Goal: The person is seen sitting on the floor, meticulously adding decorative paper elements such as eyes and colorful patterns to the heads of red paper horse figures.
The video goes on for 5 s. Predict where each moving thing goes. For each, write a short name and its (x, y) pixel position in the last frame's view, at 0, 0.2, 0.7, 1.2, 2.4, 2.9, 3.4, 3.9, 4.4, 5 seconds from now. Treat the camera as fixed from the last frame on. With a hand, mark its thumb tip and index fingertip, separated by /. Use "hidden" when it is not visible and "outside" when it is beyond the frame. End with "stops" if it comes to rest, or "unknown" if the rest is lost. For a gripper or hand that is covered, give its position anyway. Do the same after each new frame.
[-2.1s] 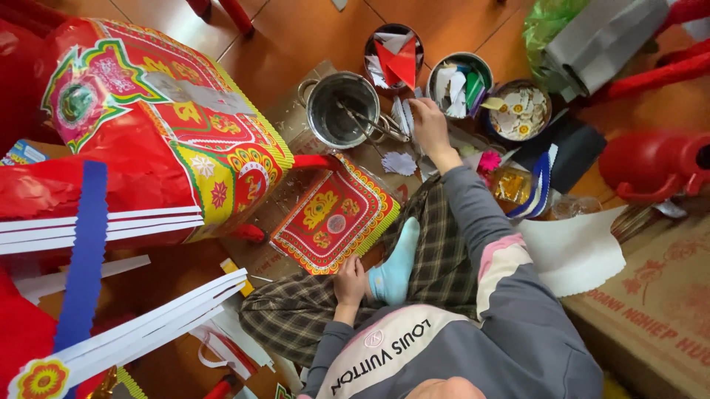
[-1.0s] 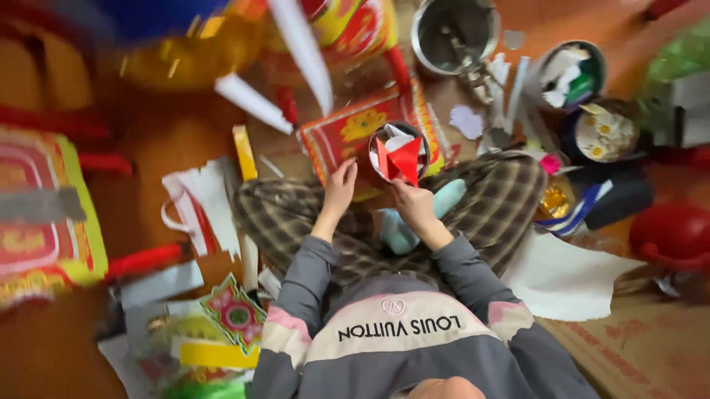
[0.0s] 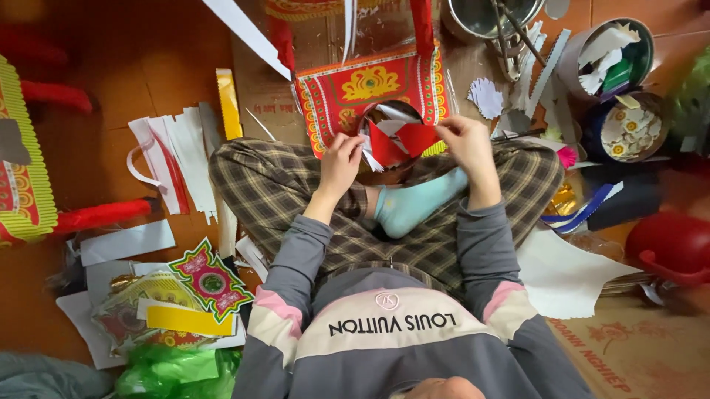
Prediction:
round red tin of paper cutouts: (390, 135) (393, 133) (401, 136) (402, 136) (406, 133) (406, 133) (396, 124) stops
red triangular paper piece: (417, 137) (417, 131) (435, 118) (438, 112) (385, 121) (406, 124) (377, 127) (378, 135) (386, 145) (383, 156)
paper eye cutout: hidden hidden (396, 130) (396, 130) (396, 130) (396, 130) (396, 130) (423, 108) (449, 87) (443, 100)
left hand: (361, 149)/(363, 142) (377, 137)/(382, 125) (371, 128)/(373, 121) (376, 141)/(372, 138) (377, 132)/(377, 126) (392, 152)/(401, 133) (375, 146)/(377, 136) (370, 150)/(373, 140) (371, 150)/(372, 140) (375, 167)/(374, 148)
right hand: (435, 129)/(436, 124) (428, 133)/(445, 111) (431, 143)/(436, 116) (426, 135)/(433, 120) (398, 139)/(387, 139) (398, 133)/(396, 127) (378, 161)/(378, 151) (392, 126)/(395, 125) (450, 90)/(451, 86) (390, 153)/(394, 143)

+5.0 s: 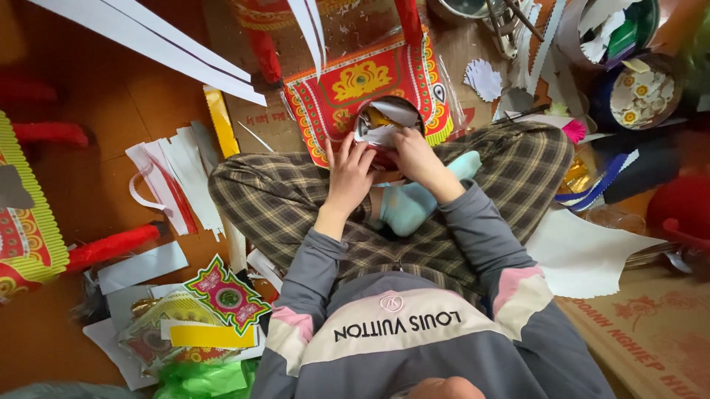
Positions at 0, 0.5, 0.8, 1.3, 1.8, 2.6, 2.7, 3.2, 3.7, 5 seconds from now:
left hand: (375, 172)/(373, 154) (374, 170)/(377, 163) (372, 170)/(374, 168) (370, 171)/(373, 173) (366, 173)/(364, 178) (367, 175)/(365, 178) (370, 175)/(370, 176) (374, 159)/(369, 161) (370, 162)/(367, 164) (365, 164)/(364, 168)
right hand: (390, 155)/(392, 144) (400, 141)/(394, 138) (387, 149)/(385, 135) (389, 159)/(390, 161) (392, 158)/(397, 157) (381, 161)/(385, 156) (392, 160)/(396, 152) (475, 61)/(483, 45) (384, 141)/(381, 141) (373, 163)/(377, 154)

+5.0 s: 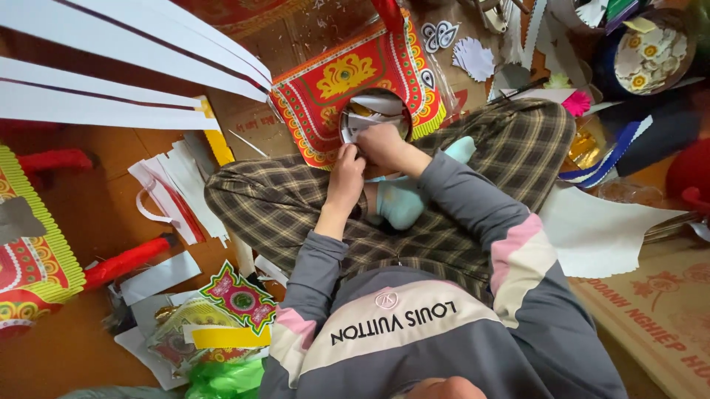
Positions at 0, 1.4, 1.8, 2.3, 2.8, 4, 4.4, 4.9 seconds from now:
left hand: (357, 161)/(356, 165) (361, 163)/(359, 166) (360, 165)/(364, 158) (362, 158)/(361, 156) (368, 166)/(370, 163) (368, 164)/(369, 165) stops
right hand: (363, 160)/(365, 152) (383, 143)/(380, 138) (426, 40)/(432, 34) (388, 144)/(389, 143) (381, 130)/(386, 128) (390, 179)/(381, 154) (384, 141)/(386, 139) (396, 113)/(393, 106)

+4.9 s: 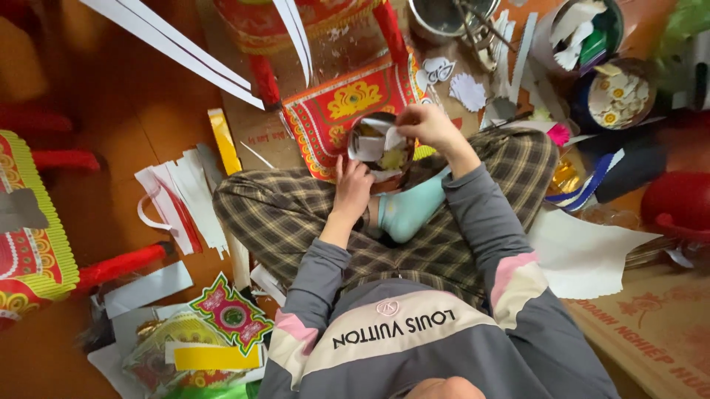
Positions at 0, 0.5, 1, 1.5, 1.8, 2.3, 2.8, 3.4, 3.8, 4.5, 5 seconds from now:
round red tin of paper cutouts: (380, 149) (387, 157) (463, 90) outside outside stops
red triangular paper piece: hidden (379, 165) (428, 109) outside stops
paper eye cutout: (426, 107) (426, 107) (426, 107) (426, 107) (426, 107) (401, 122) (375, 139) (364, 142) (362, 145) (184, 107) hidden
paper eye cutout: (444, 70) (444, 70) (444, 70) (444, 70) (444, 70) (444, 70) (444, 70) (440, 68) (436, 65) (440, 54) hidden
left hand: (367, 182)/(372, 181) (362, 173)/(359, 152) (376, 164)/(359, 138) (395, 163)/(374, 125) (394, 161)/(374, 124) (386, 173)/(377, 132) (376, 145)/(380, 142) (368, 142)/(366, 137) (367, 147)/(362, 142) (165, 121)/(150, 114) unknown
right hand: (400, 128)/(397, 122) (412, 131)/(416, 124) (509, 106)/(507, 91) outside outside (424, 114)/(434, 100) (381, 155)/(381, 153) (432, 82)/(435, 81) (421, 80)/(426, 80) (445, 63)/(438, 51) unknown

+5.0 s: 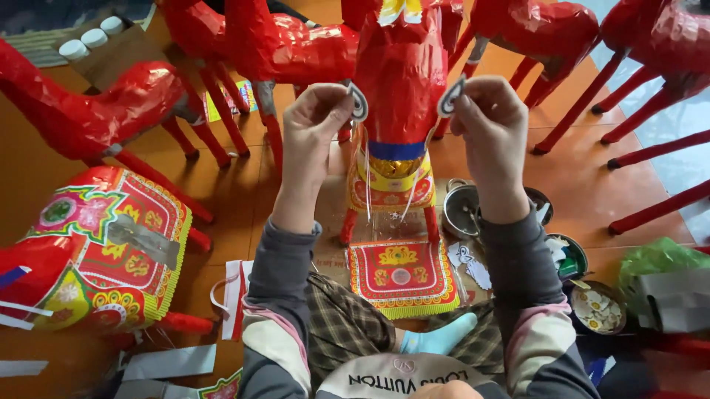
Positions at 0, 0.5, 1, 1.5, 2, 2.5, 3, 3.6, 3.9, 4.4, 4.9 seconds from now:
paper eye cutout: (357, 102) (354, 90) (360, 87) (362, 85) (364, 78) hidden hidden hidden hidden hidden hidden
paper eye cutout: (451, 96) (433, 91) (435, 88) (435, 83) (436, 87) stops
left hand: (359, 103)/(355, 93) (351, 91)/(346, 76) (358, 89)/(355, 75) (345, 126)/(359, 91) (364, 120)/(364, 88) (319, 161)/(320, 147) (409, 304)/(407, 304) (410, 304)/(406, 306) (410, 304)/(405, 307) (408, 304)/(403, 308) (411, 300)/(409, 303)
right hand: (457, 98)/(459, 89) (444, 87)/(457, 95) (444, 83)/(459, 93) (443, 82)/(444, 67) (441, 87)/(439, 72) (492, 144)/(499, 129) (476, 287)/(477, 284) (518, 274)/(526, 272) (527, 275)/(529, 273) (527, 275)/(535, 268) (524, 269)/(525, 267)

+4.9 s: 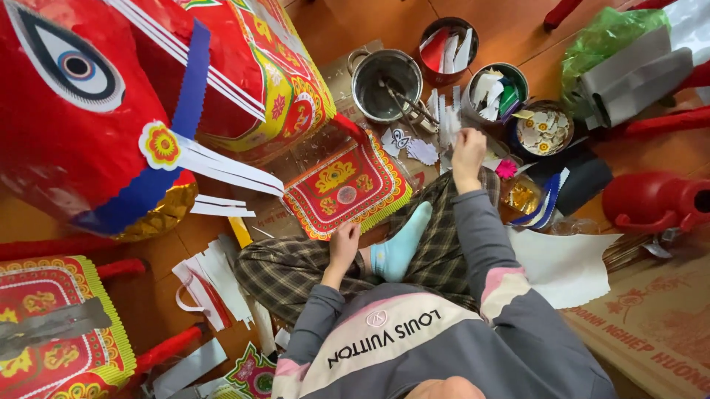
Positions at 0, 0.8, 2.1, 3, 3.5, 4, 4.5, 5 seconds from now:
white serrated paper cutout: (450, 127) (363, 202) (365, 185) (352, 269) (156, 317) outside outside outside
left hand: (358, 228)/(358, 231) (361, 199)/(360, 196) (369, 192)/(358, 186) (361, 268)/(346, 251) (168, 357)/(147, 362) outside outside (14, 271)/outside
right hand: (458, 138)/(459, 135) (370, 202)/(376, 199) (392, 184)/(390, 163) (346, 297)/(344, 285) (195, 318)/(189, 298) outside outside (66, 252)/outside

